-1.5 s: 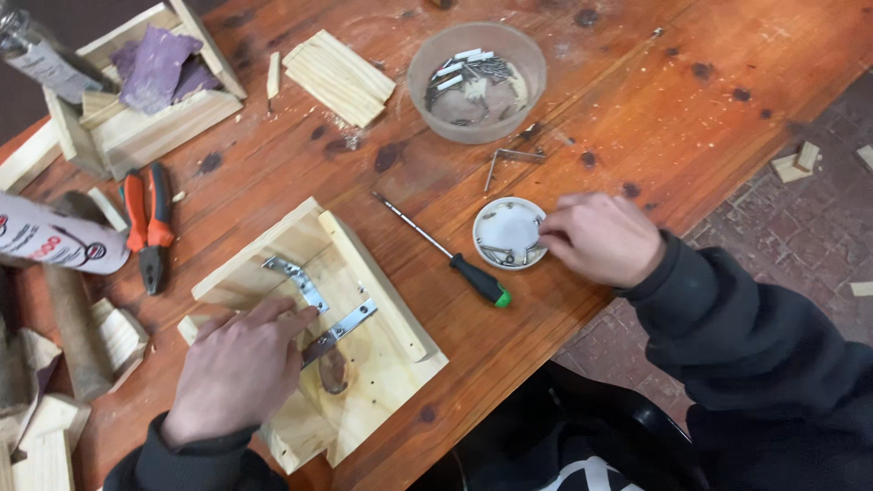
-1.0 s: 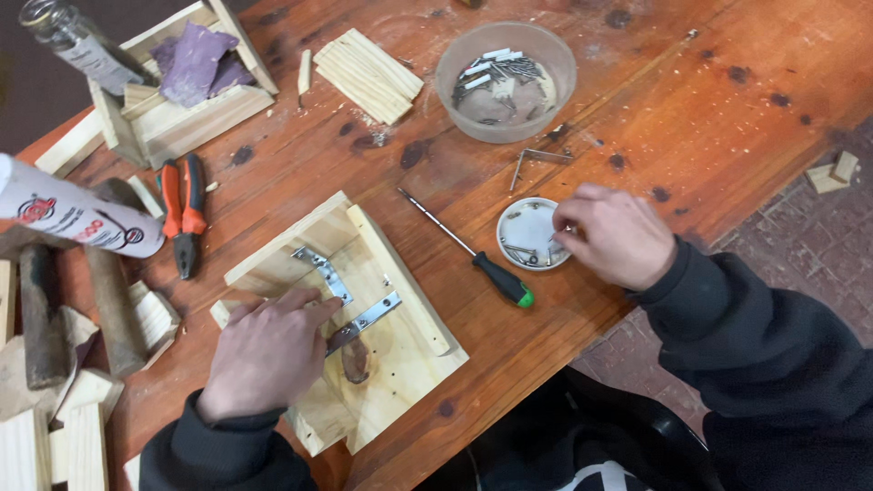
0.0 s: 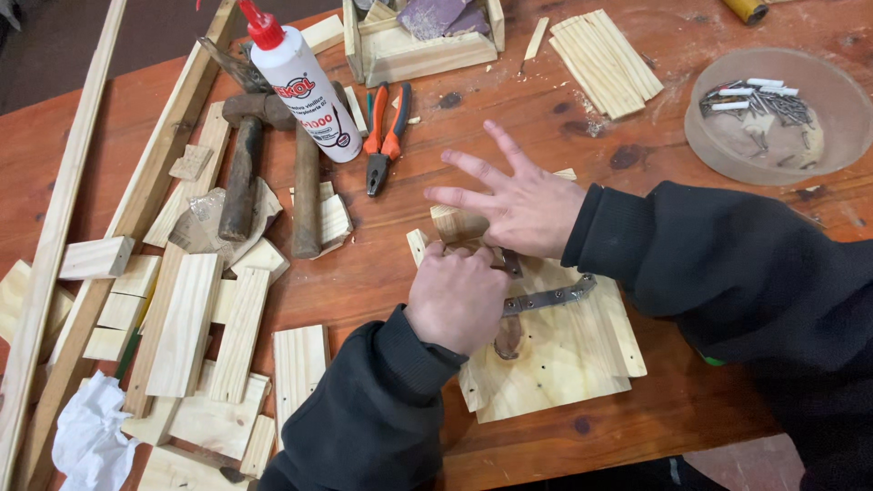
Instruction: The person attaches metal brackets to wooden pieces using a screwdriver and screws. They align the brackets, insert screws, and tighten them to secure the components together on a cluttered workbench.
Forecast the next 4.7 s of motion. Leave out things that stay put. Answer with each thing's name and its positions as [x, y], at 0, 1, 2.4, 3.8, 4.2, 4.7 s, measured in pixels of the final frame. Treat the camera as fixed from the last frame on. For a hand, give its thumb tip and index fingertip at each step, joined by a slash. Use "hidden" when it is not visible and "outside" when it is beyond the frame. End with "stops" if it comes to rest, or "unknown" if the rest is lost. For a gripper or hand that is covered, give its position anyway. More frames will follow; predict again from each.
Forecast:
green and black screwdriver: [711, 357] [711, 357] [711, 357] [562, 156] [574, 162] [575, 164]
right hand: [496, 227]/[512, 238] [509, 244]/[509, 236] [577, 257]/[578, 231] [527, 148]/[541, 52] [537, 160]/[548, 68] [505, 192]/[561, 105]

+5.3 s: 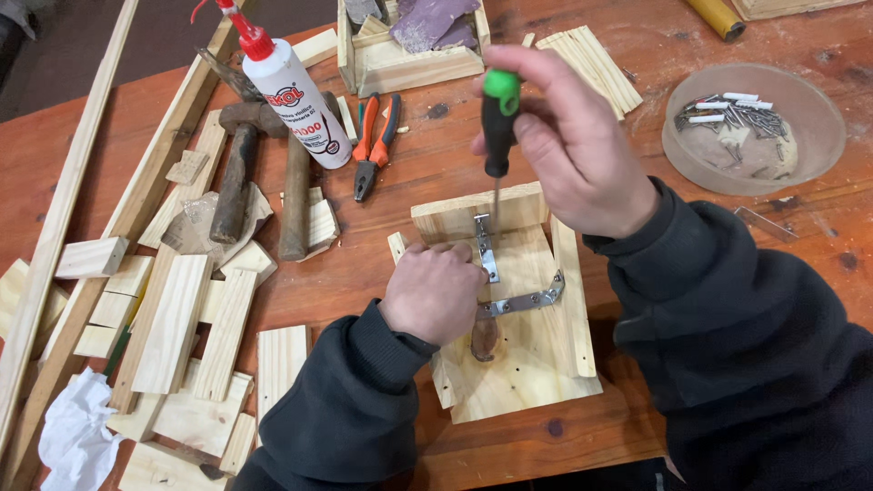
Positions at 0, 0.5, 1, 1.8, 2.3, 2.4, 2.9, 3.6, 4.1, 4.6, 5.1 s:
green and black screwdriver: [496, 161] [494, 161] [490, 164] [486, 168] [492, 164] [500, 161] [493, 159] [474, 166] [504, 174] [500, 177] [491, 185]
left hand: [465, 294]/[469, 296] [468, 303]/[468, 299] [463, 300]/[467, 299] [462, 295]/[468, 297] [463, 298]/[467, 299] [470, 300]/[469, 298] [466, 274]/[452, 276] [488, 194]/[472, 211] [498, 210]/[508, 199] [488, 212]/[494, 209] [484, 208]/[495, 208]
right hand: [519, 113]/[498, 58] [507, 129]/[513, 46] [489, 139]/[494, 76] [463, 179]/[481, 110] [477, 151]/[497, 82] [484, 138]/[517, 73] [498, 133]/[495, 66] [463, 157]/[487, 85] [461, 167]/[496, 109] [472, 182]/[498, 125] [487, 177]/[478, 119]

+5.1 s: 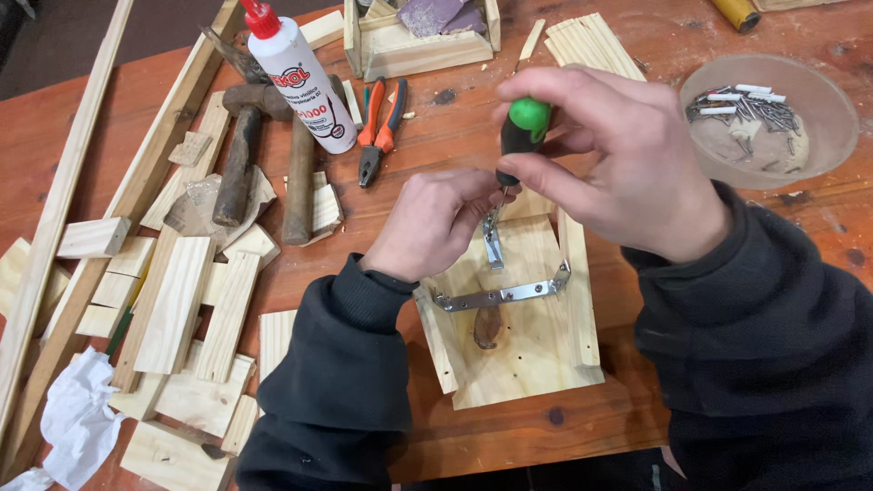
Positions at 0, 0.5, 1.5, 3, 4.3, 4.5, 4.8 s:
left hand: [496, 194]/[506, 195] [504, 201]/[507, 190] [495, 206]/[500, 198] [500, 207]/[513, 193] [494, 212]/[494, 219] [495, 211]/[490, 216] [496, 209]/[509, 211]
right hand: [503, 161]/[497, 99] [478, 173]/[522, 95] [471, 137]/[509, 109] [468, 150]/[512, 118] [477, 155]/[518, 132] [466, 152]/[509, 123] [480, 188]/[482, 138]

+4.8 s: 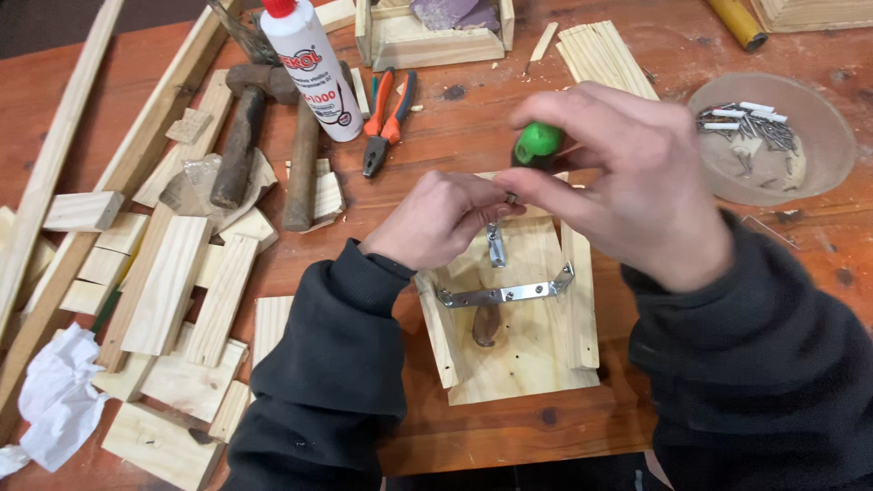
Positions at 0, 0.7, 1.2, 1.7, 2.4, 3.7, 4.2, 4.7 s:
green and black screwdriver: [527, 164] [531, 161] [514, 171] [503, 172] [505, 153] [499, 165] [621, 163] [692, 292]
wooden box assembly with metal brackets: [503, 288] [506, 295] [510, 292] [508, 291] [501, 293] [498, 284] [504, 300] [526, 314]
left hand: [504, 209]/[515, 212] [511, 210]/[506, 212] [501, 195]/[499, 195] [509, 197]/[498, 202] [496, 203]/[507, 201] [500, 199]/[502, 201] [465, 179]/[445, 154] [455, 159]/[480, 175]
right hand: [495, 185]/[502, 135] [502, 134]/[553, 143] [511, 160]/[506, 108] [502, 173]/[493, 103] [467, 161]/[509, 119] [498, 159]/[484, 101] [580, 157]/[652, 99] [684, 317]/[731, 337]

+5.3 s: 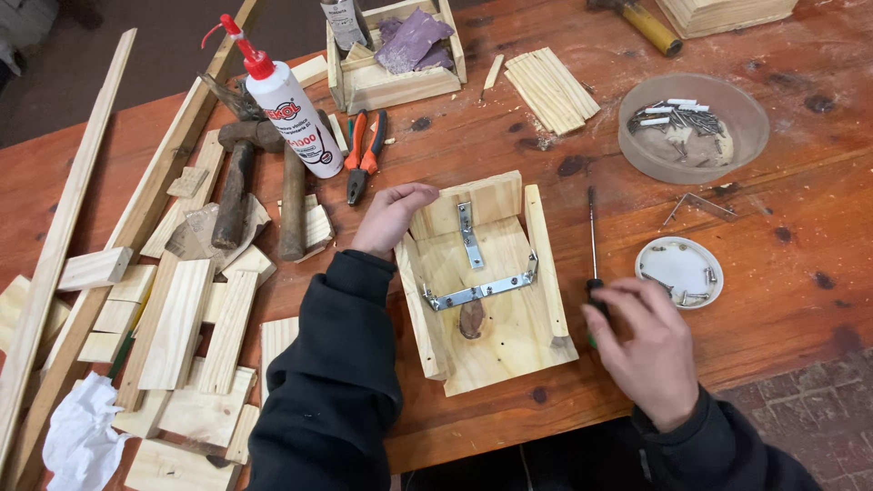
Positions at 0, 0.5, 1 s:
green and black screwdriver: [595, 282] [596, 244] [596, 244]
right hand: [590, 308]/[594, 294] [543, 300]/[548, 241] [542, 298]/[545, 242]

